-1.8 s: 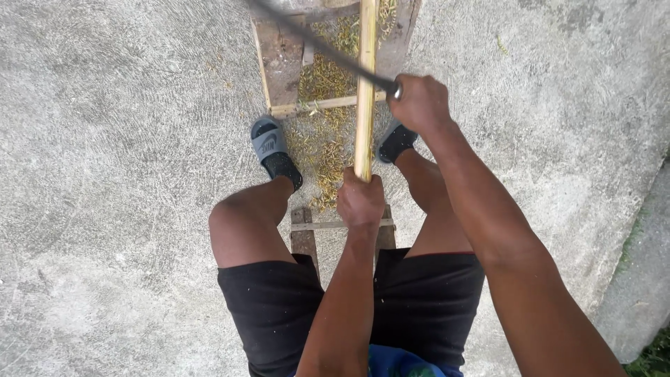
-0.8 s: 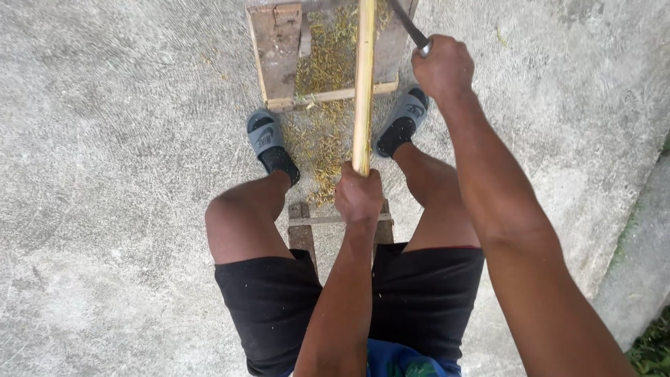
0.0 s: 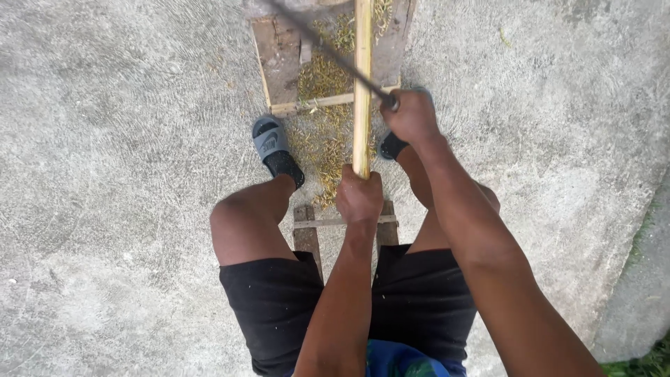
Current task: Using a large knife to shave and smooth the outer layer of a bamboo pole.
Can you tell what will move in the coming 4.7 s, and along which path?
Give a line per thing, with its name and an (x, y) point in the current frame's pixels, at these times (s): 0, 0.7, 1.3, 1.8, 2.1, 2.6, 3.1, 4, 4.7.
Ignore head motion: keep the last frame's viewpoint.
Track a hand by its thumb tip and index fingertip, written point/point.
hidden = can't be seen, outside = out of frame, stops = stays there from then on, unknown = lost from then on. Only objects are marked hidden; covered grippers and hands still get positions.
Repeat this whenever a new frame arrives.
large dark-bladed knife: (335, 57) (352, 40) (334, 47) (341, 48) (365, 41) (330, 70) (400, 47) (337, 136) (339, 127)
bamboo pole: (361, 138) (359, 140) (363, 140) (363, 141) (362, 139) (363, 141) (362, 142) (367, 155) (373, 153)
left hand: (372, 177)/(359, 176) (373, 175)/(358, 172) (372, 179)/(357, 174) (372, 180)/(359, 178) (372, 180)/(362, 179) (373, 177)/(360, 176) (371, 179)/(358, 177) (379, 183)/(364, 179) (385, 180)/(369, 174)
right hand: (381, 102)/(385, 109) (383, 94)/(387, 103) (381, 81)/(387, 89) (380, 76)/(385, 84) (379, 78)/(382, 87) (401, 82)/(405, 85) (402, 103)/(408, 112) (400, 163)/(407, 160) (405, 162)/(409, 158)

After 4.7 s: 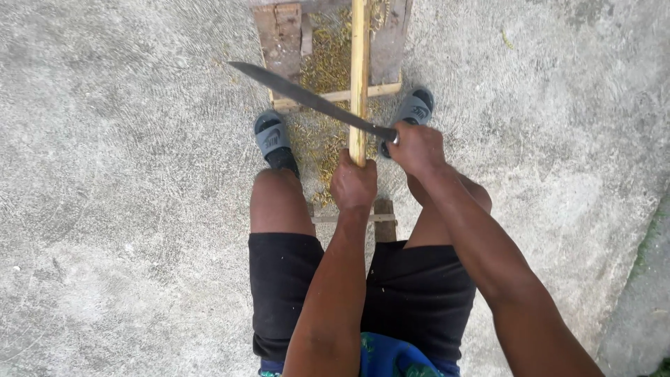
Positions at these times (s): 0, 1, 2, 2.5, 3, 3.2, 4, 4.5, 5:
large dark-bladed knife: (327, 108) (326, 67) (314, 63) (312, 57) (373, 28) (351, 43) (319, 54) (370, 34) (373, 34)
right hand: (390, 144)/(395, 140) (392, 113)/(394, 109) (392, 72)/(397, 71) (382, 85)/(391, 88) (385, 71)/(390, 79) (384, 86)/(391, 98) (380, 91)/(387, 96) (380, 86)/(386, 96) (383, 82)/(383, 95)

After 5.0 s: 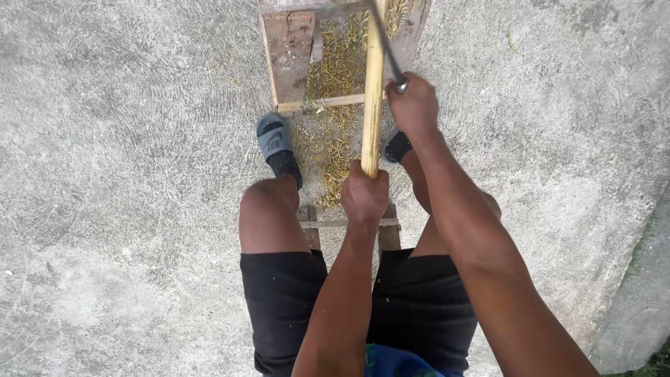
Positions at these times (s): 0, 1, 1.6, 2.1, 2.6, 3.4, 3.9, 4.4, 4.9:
large dark-bladed knife: (383, 38) (365, 93) (357, 81) (352, 40) (355, 67) (357, 49) (365, 43) (351, 48) (367, 10)
bamboo pole: (371, 141) (372, 129) stops
left hand: (381, 173)/(368, 170) (385, 173)/(373, 161) (380, 159)/(366, 160) (382, 159)/(371, 164) (383, 156)/(370, 163) (383, 157)/(372, 160) stops
right hand: (392, 86)/(392, 99) (402, 143)/(416, 139) (427, 94)/(428, 86) (417, 94)/(419, 88) (420, 92)/(423, 86) (425, 85)/(429, 85) (426, 79)/(432, 78) (423, 91)/(427, 86) (433, 61)/(440, 55)

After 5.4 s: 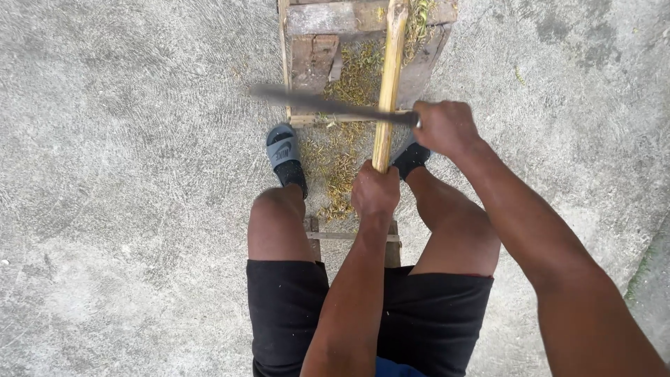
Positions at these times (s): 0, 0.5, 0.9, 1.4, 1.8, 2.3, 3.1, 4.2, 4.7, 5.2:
large dark-bladed knife: (349, 109) (363, 75) (409, 39) (342, 112) (373, 57) (335, 84) (396, 58) (373, 124) (367, 171) (372, 182)
bamboo pole: (382, 145) (378, 147) (379, 148) (379, 145) (376, 145) (377, 146) (375, 147) (377, 164) stops
left hand: (391, 170)/(379, 173) (388, 172)/(378, 170) (389, 172)/(378, 171) (388, 171)/(378, 174) (386, 169)/(375, 170) (385, 170)/(375, 173) (385, 170)/(374, 173) (352, 131)/(331, 119) (348, 177)/(324, 170) (356, 186)/(331, 183)
right hand: (420, 117)/(423, 115) (426, 108)/(429, 106) (431, 79)/(439, 81) (414, 110)/(416, 109) (414, 103)/(418, 104) (398, 113)/(402, 118) (407, 106)/(414, 115) (397, 135)/(413, 143) (389, 182)/(405, 187) (393, 189)/(409, 196)

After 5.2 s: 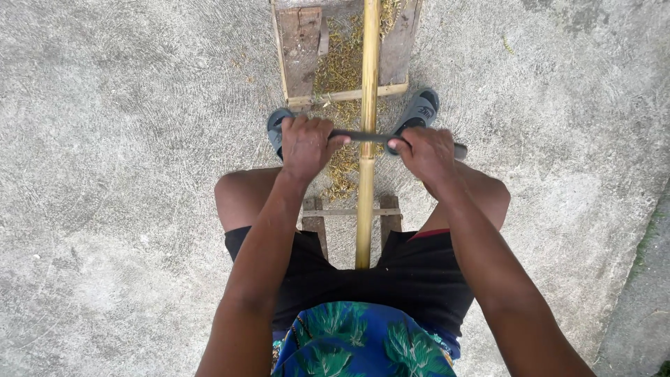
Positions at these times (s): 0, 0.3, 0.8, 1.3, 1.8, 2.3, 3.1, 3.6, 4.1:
large dark-bladed knife: (366, 137) (368, 71) (369, 110) (378, 174) (382, 139) (389, 60) (375, 149) (379, 48) (378, 118)
left hand: (351, 140)/(327, 141) (348, 77)/(322, 75) (350, 116)/(326, 111) (360, 178)/(340, 171) (364, 144)/(342, 140) (371, 62)/(348, 51) (359, 151)/(336, 148) (363, 47)/(339, 45) (367, 121)/(344, 118)
right hand: (389, 144)/(406, 151) (389, 78)/(406, 87) (389, 114)/(404, 115) (399, 180)/(411, 177) (403, 146)/(415, 149) (411, 68)/(423, 76) (397, 153)/(409, 160) (402, 56)/(411, 66) (400, 126)/(408, 135)

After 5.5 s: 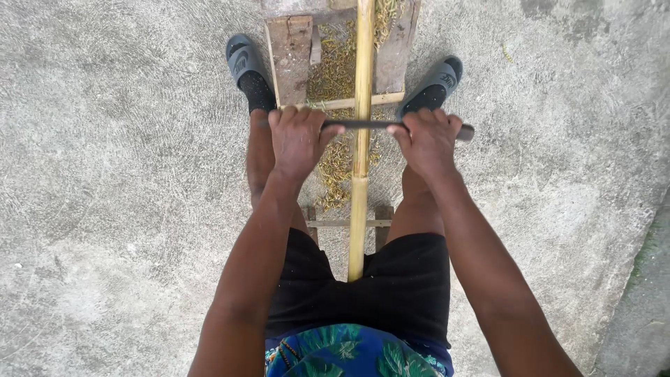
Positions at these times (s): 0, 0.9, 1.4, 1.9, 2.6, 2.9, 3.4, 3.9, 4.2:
large dark-bladed knife: (366, 124) (365, 172) (365, 82) (365, 171) (369, 68) (365, 129) (371, 152) (369, 201) (367, 185)
left hand: (344, 127)/(320, 126) (338, 174)/(321, 168) (342, 91)/(318, 89) (346, 171)/(324, 168) (361, 71)/(337, 63) (355, 133)/(333, 130) (354, 162)/(330, 157) (331, 204)/(321, 201) (337, 175)/(318, 187)
right hand: (388, 127)/(404, 132) (382, 174)/(402, 178) (388, 89)/(410, 92) (386, 170)/(403, 172) (397, 80)/(407, 91) (391, 137)/(398, 144) (390, 163)/(402, 167) (401, 206)/(403, 199) (394, 182)/(409, 195)

